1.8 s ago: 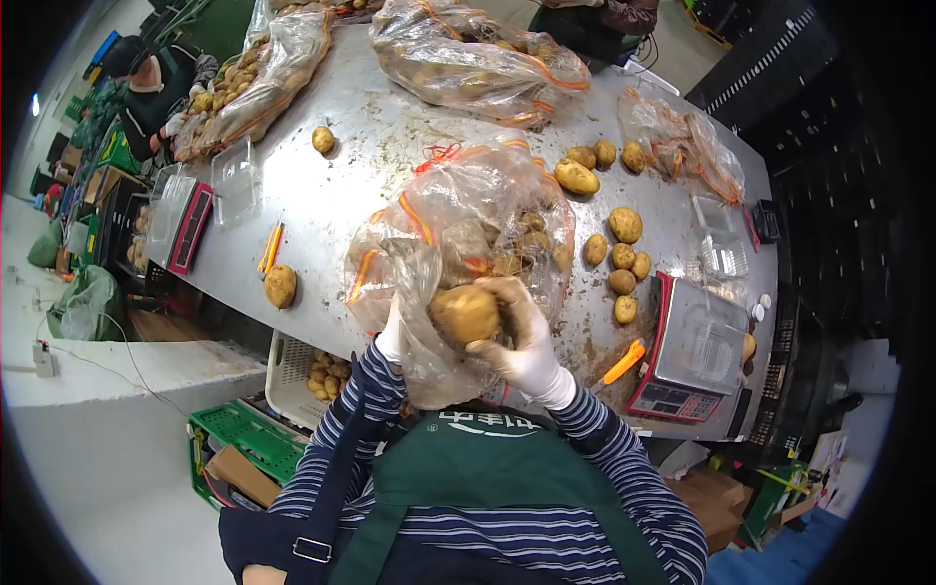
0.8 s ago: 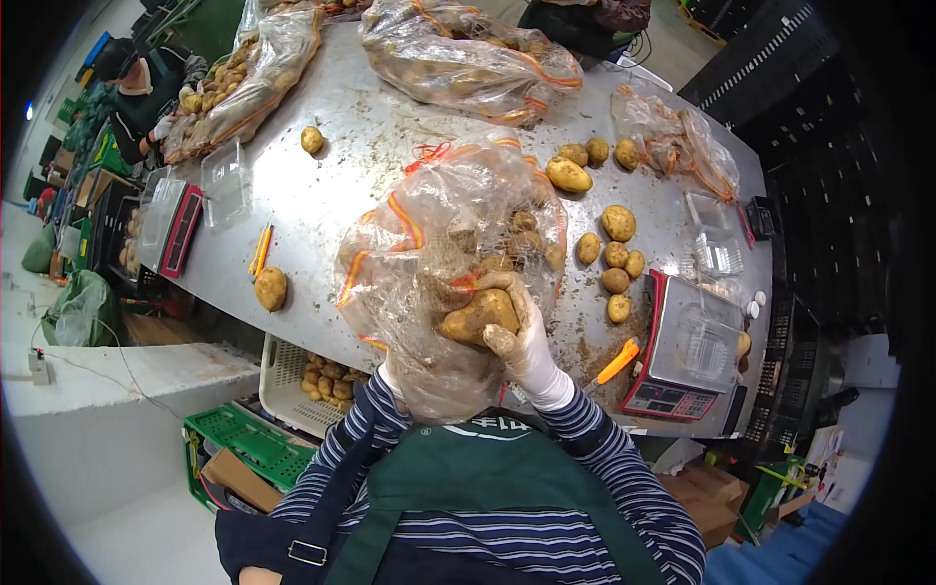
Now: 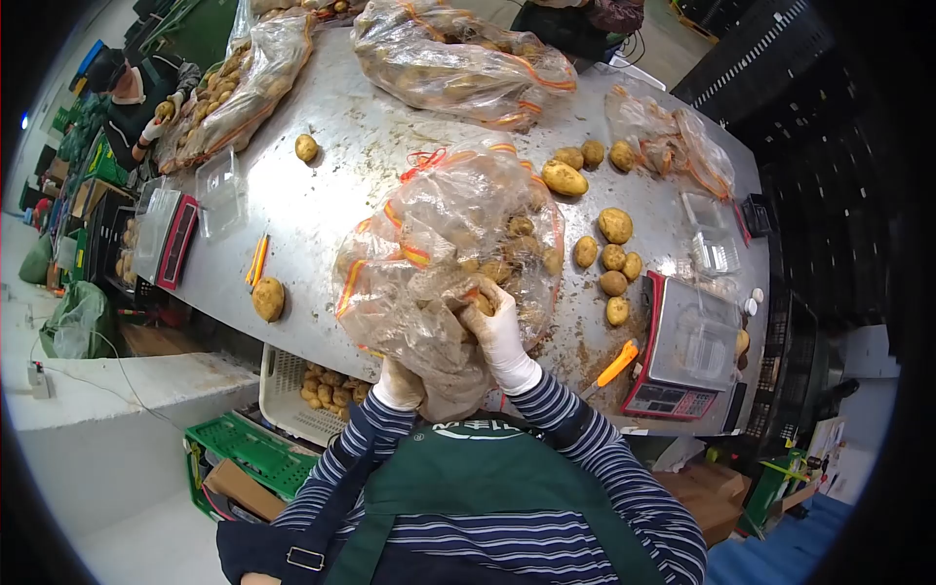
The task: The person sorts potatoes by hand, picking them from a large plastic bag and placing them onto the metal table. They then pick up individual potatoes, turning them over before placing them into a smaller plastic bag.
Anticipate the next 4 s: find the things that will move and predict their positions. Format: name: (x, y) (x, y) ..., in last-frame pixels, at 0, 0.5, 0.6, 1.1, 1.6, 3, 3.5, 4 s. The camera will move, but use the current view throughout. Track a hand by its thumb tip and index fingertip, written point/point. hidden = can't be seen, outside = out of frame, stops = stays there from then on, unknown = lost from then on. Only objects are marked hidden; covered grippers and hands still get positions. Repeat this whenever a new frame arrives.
crumpled dirty plastic bag: (414, 322) (397, 328) (400, 328) (410, 324) (416, 322) (393, 312) (408, 321) (407, 335)
pear-shaped potato: (480, 304) (453, 310) (454, 313) (471, 321) (477, 320) (433, 320) (453, 340) (425, 338)
left hand: (404, 332)/(430, 308) (354, 306)/(391, 286) (356, 308)/(393, 290) (371, 326)/(403, 305) (423, 332)/(440, 315) (388, 320)/(408, 301) (398, 306)/(421, 284) (372, 322)/(432, 302)
right hand: (451, 307)/(452, 282) (461, 325)/(452, 288) (461, 321)/(452, 294) (496, 289)/(467, 295) (458, 322)/(467, 297) (439, 336)/(441, 288) (458, 368)/(453, 309) (446, 359)/(438, 304)

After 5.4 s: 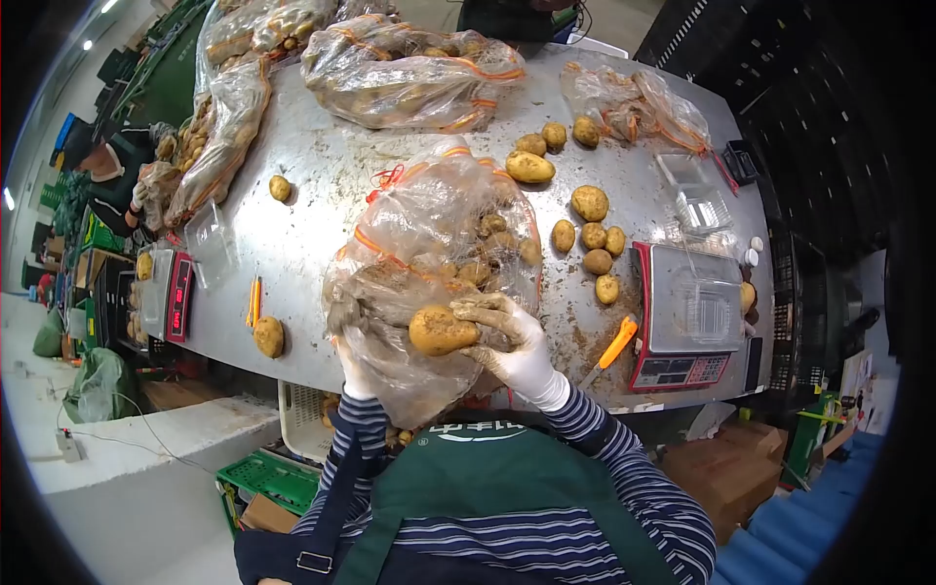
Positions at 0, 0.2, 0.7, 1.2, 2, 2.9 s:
crumpled dirty plastic bag: (395, 339) (407, 320) (413, 319) (412, 326) (397, 334) (366, 332)
large clear bag of potatoes: (450, 227) (450, 227) (450, 227) (450, 227) (453, 239) (431, 242)
pear-shaped potato: (442, 331) (446, 326) (445, 325) (524, 288) (570, 273) (570, 273)
left hand: (354, 322)/(378, 297) (413, 333)/(426, 306) (422, 304)/(433, 286) (348, 309)/(361, 286) (408, 330)/(413, 319) (335, 310)/(341, 285)
right hand: (461, 354)/(458, 314) (461, 344)/(460, 304) (460, 339)/(454, 296) (535, 295)/(529, 261) (390, 274)/(389, 262) (419, 233)/(418, 226)

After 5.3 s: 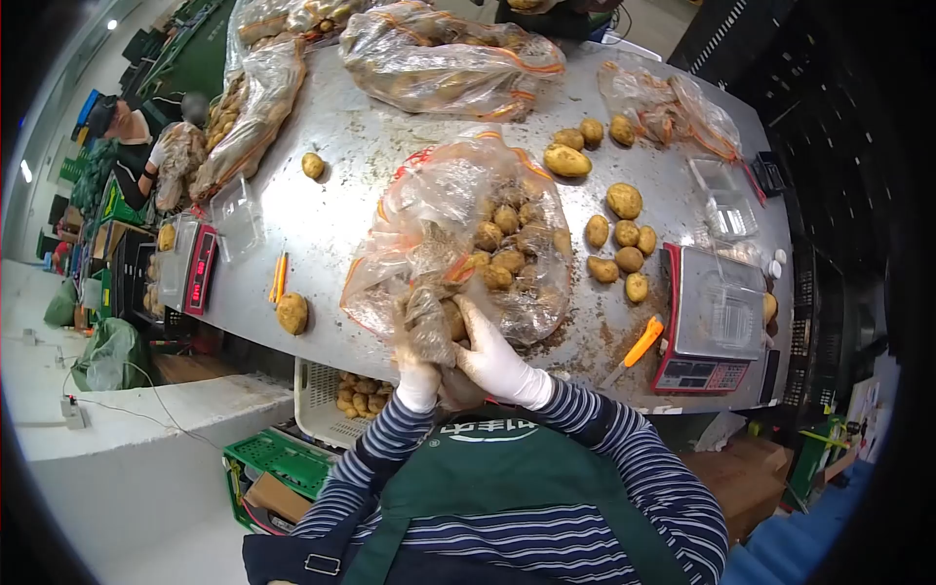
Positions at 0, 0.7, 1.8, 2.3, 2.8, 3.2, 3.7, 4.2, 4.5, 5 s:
crumpled dirty plastic bag: (409, 310) (420, 303) (394, 284) (463, 304) (462, 311) (458, 305) (449, 311) (451, 307) (449, 274) (403, 309)
pear-shaped potato: (603, 269) (603, 269) (603, 269) (603, 269) (595, 277) (577, 208) (544, 131) stops
oval brown potato: (452, 319) (462, 324) (469, 285) (489, 326) (448, 317) (449, 311) (439, 321) (440, 317) (454, 265) (440, 328)
left hand: (403, 315)/(419, 290) (436, 314)/(422, 271) (384, 297)/(408, 267) (442, 289)/(477, 277) (422, 282)/(455, 276) (414, 298)/(446, 293) (404, 310)/(435, 305) (406, 299)/(437, 297) (407, 269)/(444, 265) (350, 294)/(373, 266)
right hand: (443, 346)/(451, 294) (450, 348)/(451, 296) (464, 301)/(470, 271) (495, 322)/(491, 308) (602, 286)/(622, 267) (580, 226)/(589, 202) (543, 143)/(559, 122) (549, 146)/(557, 134) (481, 296)/(481, 257) (436, 342)/(417, 303)

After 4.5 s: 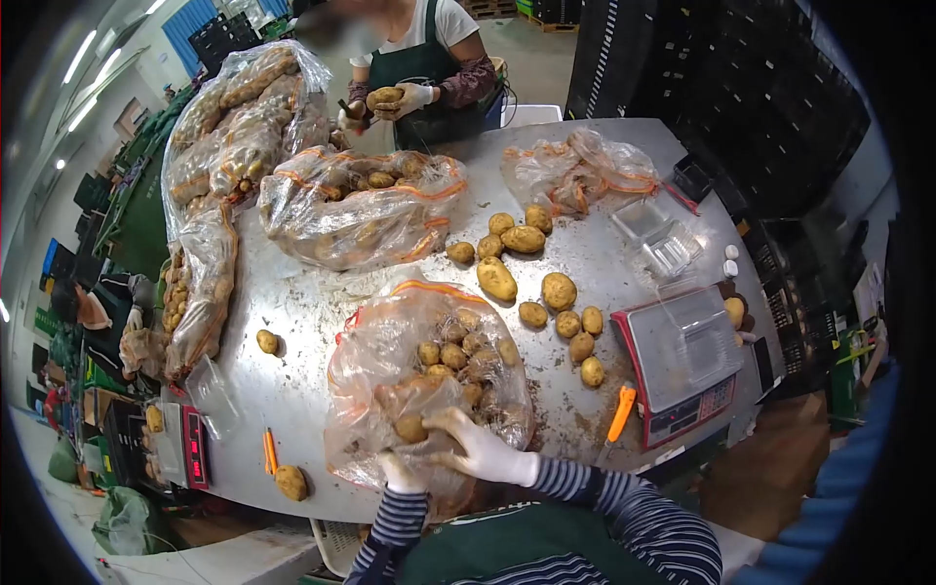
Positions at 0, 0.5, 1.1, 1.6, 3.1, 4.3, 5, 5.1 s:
crumpled dirty plastic bag: (414, 429) (381, 474) (390, 454) (381, 475) (392, 488) (401, 457) (445, 453) (448, 475)
oval brown potato: (412, 427) (413, 492) (411, 482) (416, 489) (421, 486) (428, 509) (455, 509) (500, 443)
left hand: (374, 438)/(408, 419) (332, 473)/(343, 444) (358, 464)/(375, 441) (372, 500)/(379, 461) (411, 488)/(387, 456) (357, 450)/(371, 423) (406, 459)/(426, 446) (418, 457)/(427, 443)
right hand: (439, 456)/(429, 422) (412, 506)/(388, 473) (412, 514)/(389, 472) (414, 520)/(399, 481) (427, 505)/(423, 452) (437, 532)/(406, 478) (472, 516)/(441, 483) (502, 470)/(488, 433)

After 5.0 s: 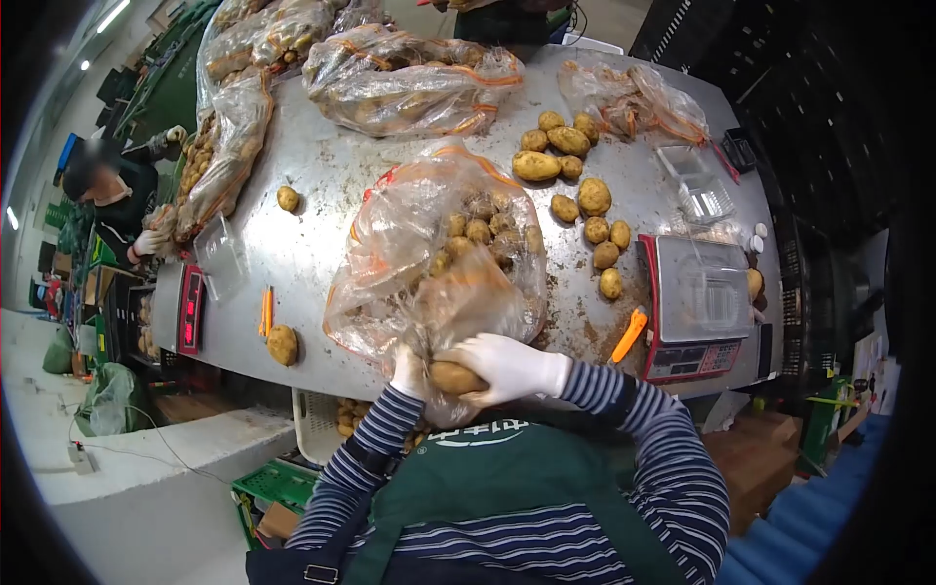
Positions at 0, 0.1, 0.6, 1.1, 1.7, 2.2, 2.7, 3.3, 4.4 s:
crumpled dirty plastic bag: (453, 322) (451, 348) (399, 334) (382, 331) (407, 394) (397, 338) (422, 309) (421, 307) (381, 309)
oval brown potato: (456, 377) (518, 314) (583, 265) stops
dirt-speckled yellow potato: hidden hidden (468, 291) (468, 291) (485, 303) (499, 279) (444, 320) (449, 328) (429, 354)
left hand: (413, 321)/(435, 312) (425, 321)/(437, 309) (358, 280)/(345, 237) (334, 296)/(320, 256) (413, 399)/(422, 393) (345, 295)/(357, 282) (407, 308)/(417, 290) (464, 348)/(426, 295) (329, 297)/(329, 273)
right hand: (472, 390)/(448, 345) (514, 343)/(507, 302) (500, 255)/(488, 238) (495, 132)/(491, 120) (505, 329)/(483, 318) (500, 296)/(489, 265) (450, 337)/(447, 290) (446, 338)/(434, 307) (434, 378)/(413, 330)

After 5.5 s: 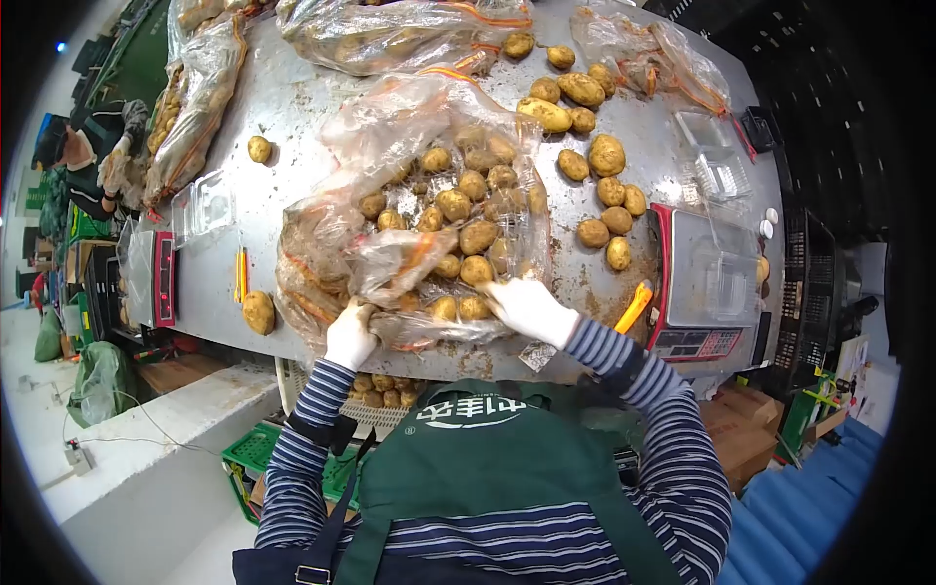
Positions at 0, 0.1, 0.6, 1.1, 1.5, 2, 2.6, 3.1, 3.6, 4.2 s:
crumpled dirty plastic bag: (351, 271) (338, 268) (314, 305) (306, 299) (304, 300) (379, 258) (406, 250) (419, 271) (413, 265) (403, 257)
large clear bag of potatoes: (436, 208) (438, 210) (426, 234) (412, 241) (438, 223) stops
oblong muddy potato: (478, 235) (478, 235) (478, 235) (478, 235) (476, 231) (478, 281) (454, 321) (451, 332) (457, 312) (443, 307)
left hand: (371, 325)/(372, 307) (352, 316)/(349, 299) (342, 323)/(348, 317) (370, 322)/(368, 310) (312, 308)/(312, 290) (457, 313)/(441, 249) (404, 287)/(375, 243) (417, 314)/(415, 270) (398, 276)/(407, 240) (373, 308)/(395, 260)
right hand: (492, 303)/(489, 287) (479, 278)/(477, 262) (457, 385)/(440, 387) (522, 224)/(518, 206) (478, 248)/(471, 222) (480, 267)/(461, 257) (443, 363)/(440, 292) (442, 357)/(440, 303) (459, 347)/(454, 285) (437, 333)/(427, 292)

